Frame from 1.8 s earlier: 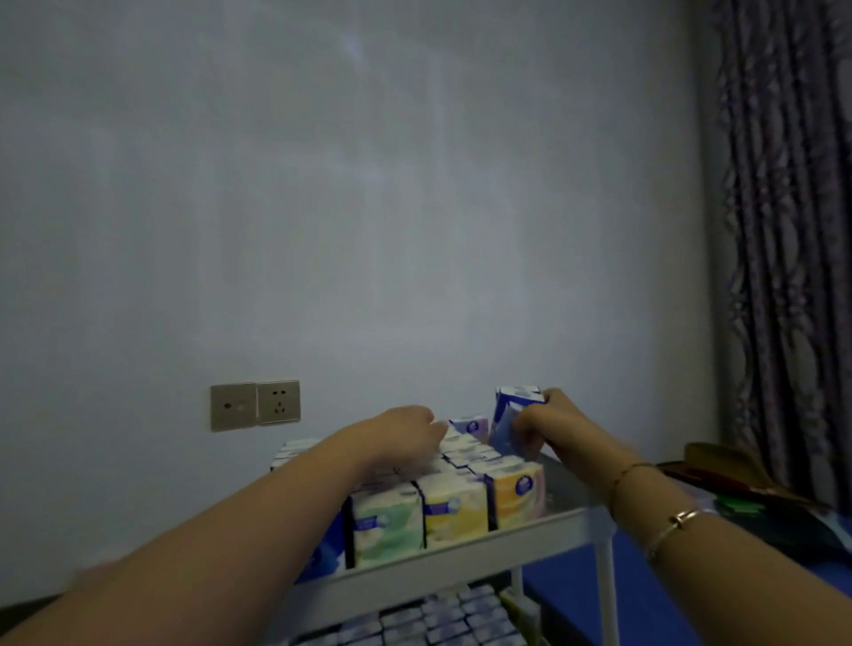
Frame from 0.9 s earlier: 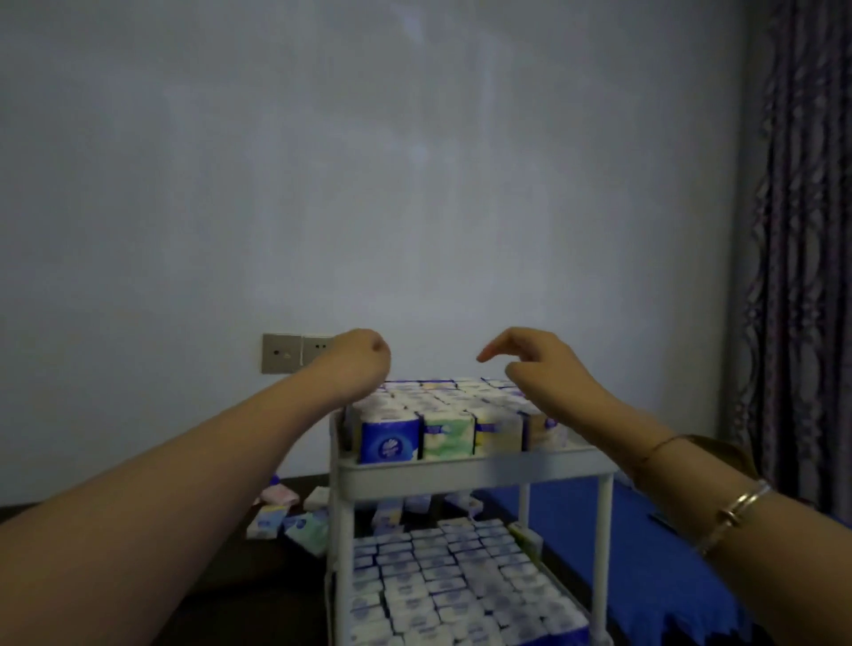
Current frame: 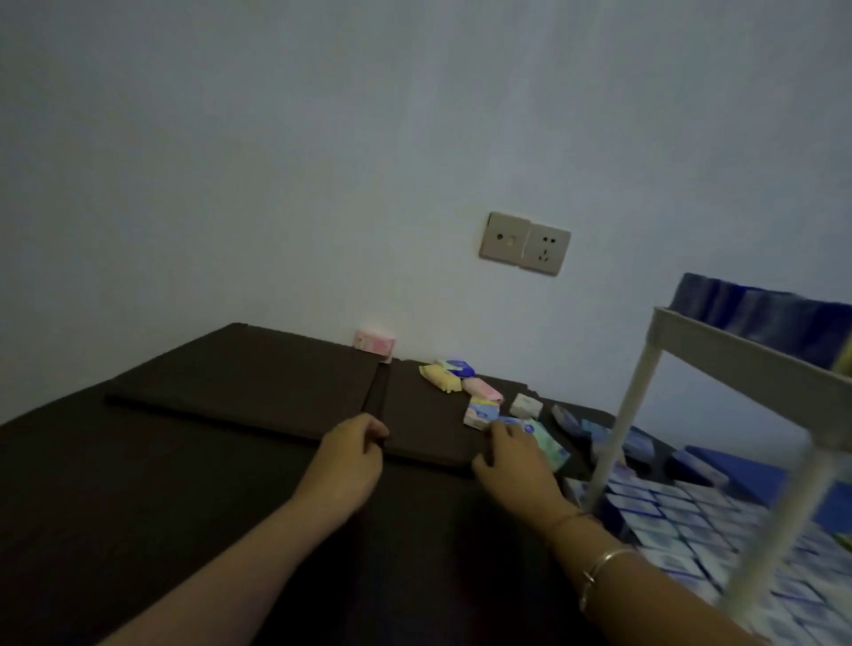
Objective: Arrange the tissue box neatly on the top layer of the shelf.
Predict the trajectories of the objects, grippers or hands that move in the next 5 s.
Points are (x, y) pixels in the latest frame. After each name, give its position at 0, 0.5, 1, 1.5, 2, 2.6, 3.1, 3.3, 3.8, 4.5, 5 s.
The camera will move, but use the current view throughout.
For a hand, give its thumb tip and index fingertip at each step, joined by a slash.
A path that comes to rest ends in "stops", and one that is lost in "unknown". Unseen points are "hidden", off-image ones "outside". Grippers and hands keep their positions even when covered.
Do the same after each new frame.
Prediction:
yellow and light blue tissue pack: (481, 413) (467, 415) (399, 489) (392, 508) (405, 541) (386, 538) (387, 547) (458, 536) outside outside hidden
green tissue pack: (546, 446) (540, 448) (496, 524) (460, 545) (470, 511) (392, 495) (392, 504) (449, 505) outside outside hidden
dark blue tissue pack: (514, 426) (510, 420) (520, 544) (520, 544) (520, 544) (493, 506) (460, 490) (550, 528) hidden outside outside
left hand: (371, 436)/(391, 423) (376, 436)/(394, 425) (409, 491)/(394, 452) (404, 533)/(390, 446) (420, 493)/(436, 500) (386, 474)/(393, 446) (384, 479)/(402, 459) (474, 458)/(494, 468) outside outside outside
right hand: (474, 452)/(485, 426) (457, 419)/(472, 408) (420, 499)/(396, 490) (461, 575)/(449, 509) (458, 533)/(455, 490) (461, 510)/(472, 475) (448, 503)/(462, 444) (514, 529)/(496, 455) outside outside outside

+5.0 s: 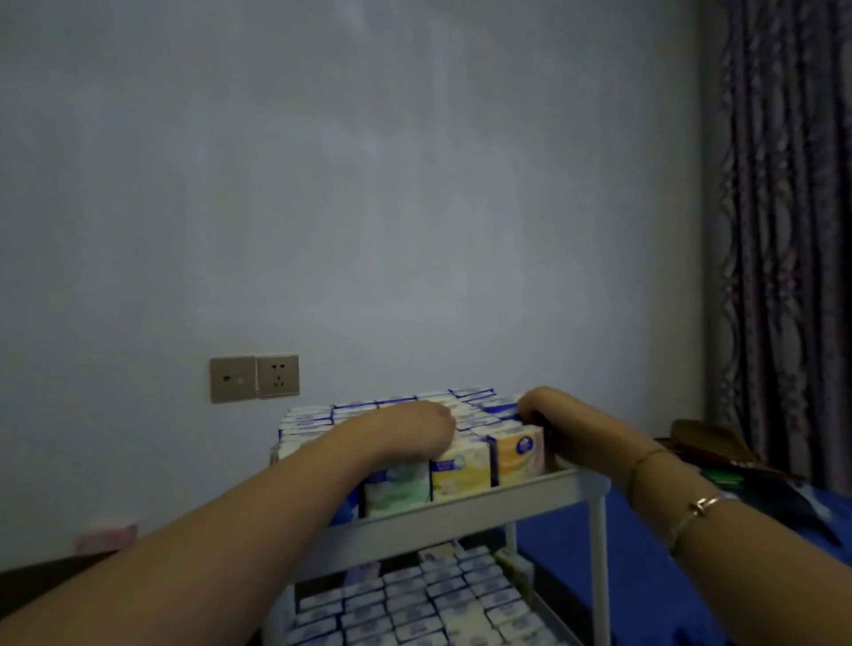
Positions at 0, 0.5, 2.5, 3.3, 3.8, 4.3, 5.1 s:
dark blue tissue pack: (516, 410) (532, 420) hidden hidden hidden hidden hidden
blue and white tissue pack: hidden hidden (300, 617) (257, 579) outside outside (338, 354)
pale blue and pink tissue packs: hidden hidden hidden (361, 518) (377, 598) outside (410, 353)
left hand: (424, 407)/(423, 409) (426, 377)/(435, 382) (310, 619)/(301, 608) (266, 579)/(252, 544) outside/(178, 609) outside (378, 389)/(378, 368)
right hand: (515, 419)/(520, 422) (532, 362)/(524, 363) (351, 551)/(371, 533) (342, 508)/(346, 498) (343, 563)/(346, 555) outside (409, 284)/(397, 287)

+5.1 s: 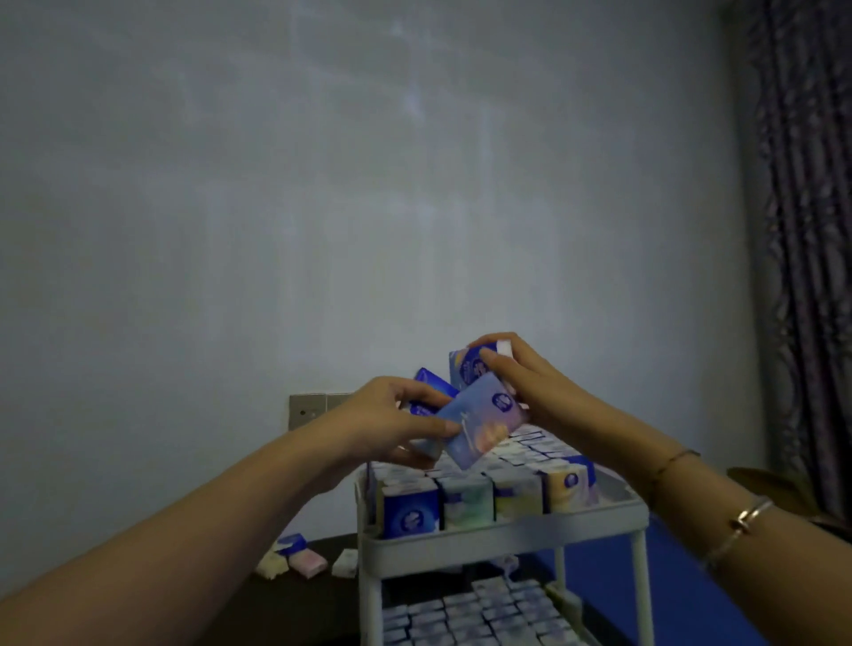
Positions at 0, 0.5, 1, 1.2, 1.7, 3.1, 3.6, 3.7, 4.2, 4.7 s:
blue and white tissue pack: (431, 404) (485, 376) (522, 400) (538, 412) (544, 414) (597, 483) stops
pale blue and pink tissue packs: (481, 404) (535, 380) (614, 429) (605, 459) (596, 478) hidden hidden hidden hidden hidden
left hand: (460, 429)/(457, 414) (515, 387)/(510, 385) (571, 439)/(544, 415) (582, 482)/(559, 436) (577, 471)/(567, 446) (559, 495)/(560, 464) (480, 546)/(455, 454) (441, 579)/(415, 477) (260, 621)/(271, 583) (326, 579)/(332, 560)
right hand: (479, 353)/(469, 353) (548, 346)/(530, 386) (616, 431)/(603, 410) (610, 467)/(588, 433) (585, 473)/(561, 422) (607, 485)/(582, 437) (593, 629)/(587, 625) outside (416, 628)/(398, 635) (415, 565)/(422, 543)

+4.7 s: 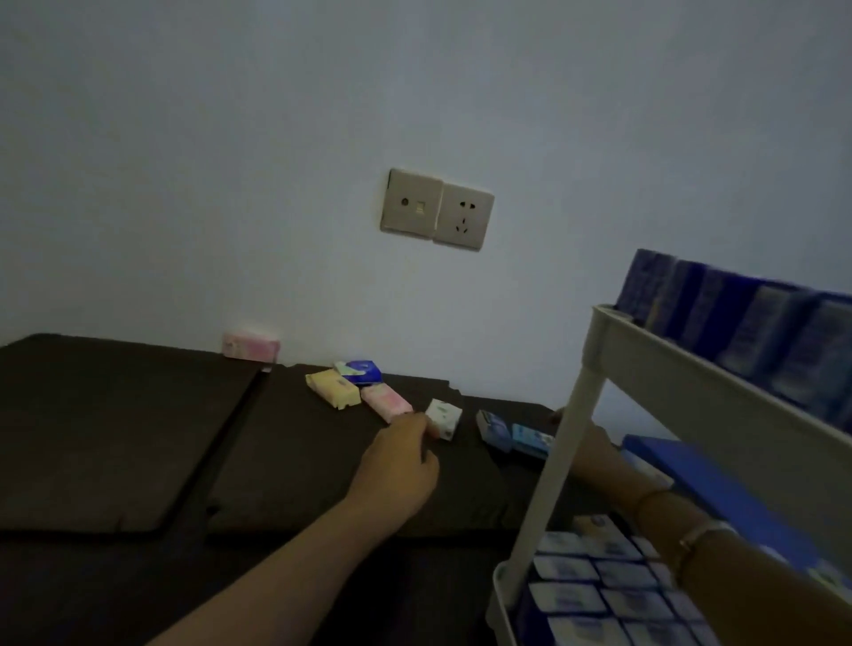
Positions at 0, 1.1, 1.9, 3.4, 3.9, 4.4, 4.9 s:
blue and orange tissue pack: hidden (493, 480) (446, 502) hidden hidden hidden hidden
purple and peach tissue pack: hidden hidden (638, 532) outside outside hidden hidden
left hand: (434, 447)/(442, 422) (502, 499)/(500, 450) (464, 524)/(446, 440) unknown
right hand: (546, 457)/(553, 429) (506, 454)/(505, 475) (664, 497)/(681, 514) outside outside unknown

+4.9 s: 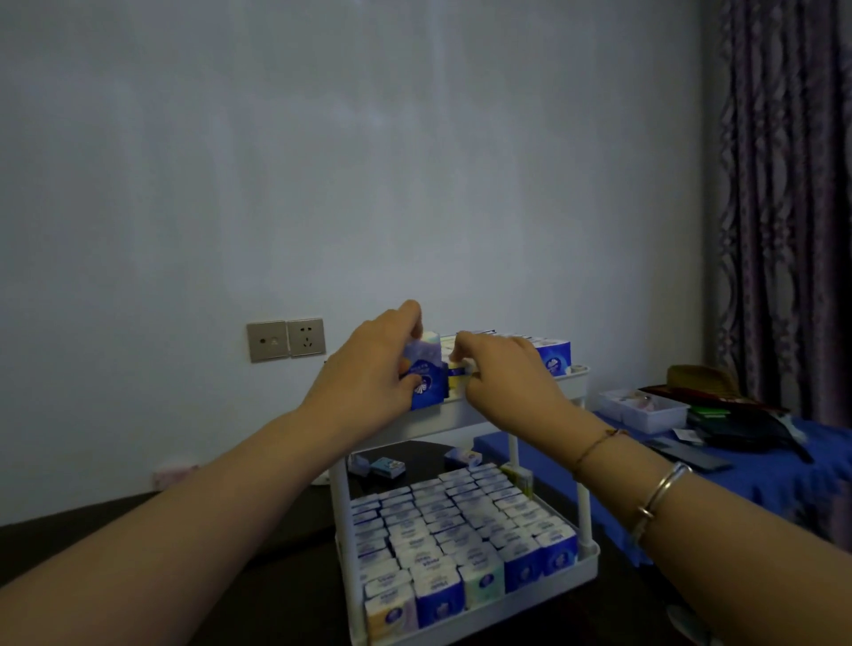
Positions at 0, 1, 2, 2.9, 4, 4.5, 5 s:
blue and orange tissue pack: (425, 372) (588, 297) (500, 330) hidden hidden hidden hidden
left hand: (420, 371)/(418, 340) (503, 319)/(502, 320) (473, 343)/(460, 343) (380, 405)/(340, 353) outside outside outside
right hand: (464, 369)/(450, 352) (589, 297)/(610, 266) (490, 326)/(493, 338) (573, 473)/(574, 473) (392, 635)/(409, 553) outside/(273, 586) (344, 619)/(345, 569)

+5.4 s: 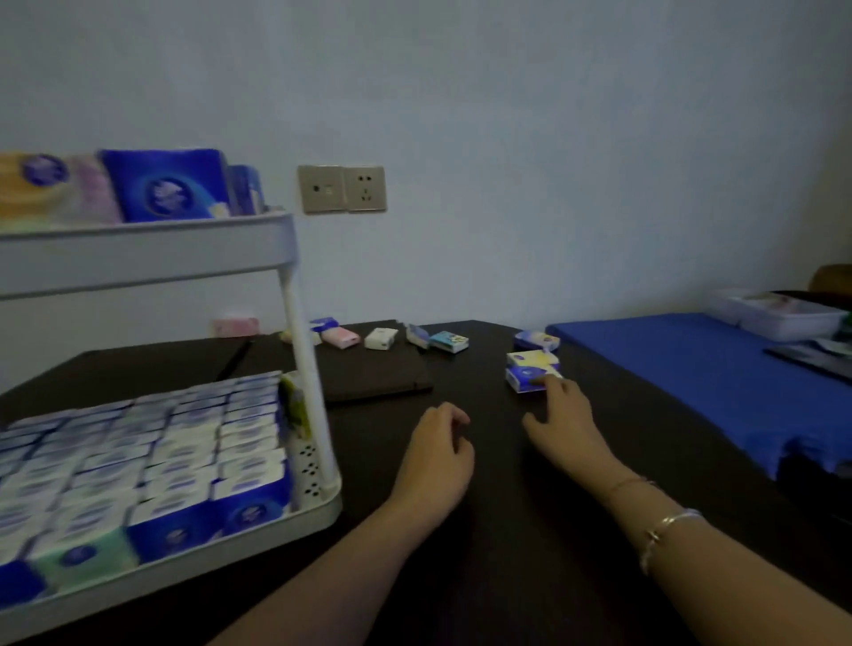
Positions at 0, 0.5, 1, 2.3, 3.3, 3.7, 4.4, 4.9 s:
blue and cream tissue pack: (531, 378) (514, 378) (486, 432) (208, 448) (291, 415) (299, 432) (299, 447) (299, 447)
yellow tissue pack: (532, 360) (518, 359) (483, 403) (302, 397) hidden hidden (289, 412) (289, 412)
left hand: (466, 435)/(474, 415) (455, 406)/(452, 379) (500, 446)/(478, 408) (220, 480)/(259, 410) (313, 431)/(308, 356) (314, 443)/(306, 386) (253, 389)/(278, 391) (462, 390)/(483, 394)
right hand: (521, 417)/(532, 378) (505, 369)/(512, 357) (502, 408)/(489, 405) (326, 386)/(319, 360) (325, 415)/(303, 402) (335, 383)/(310, 384) (399, 373)/(364, 378) (499, 372)/(485, 368)

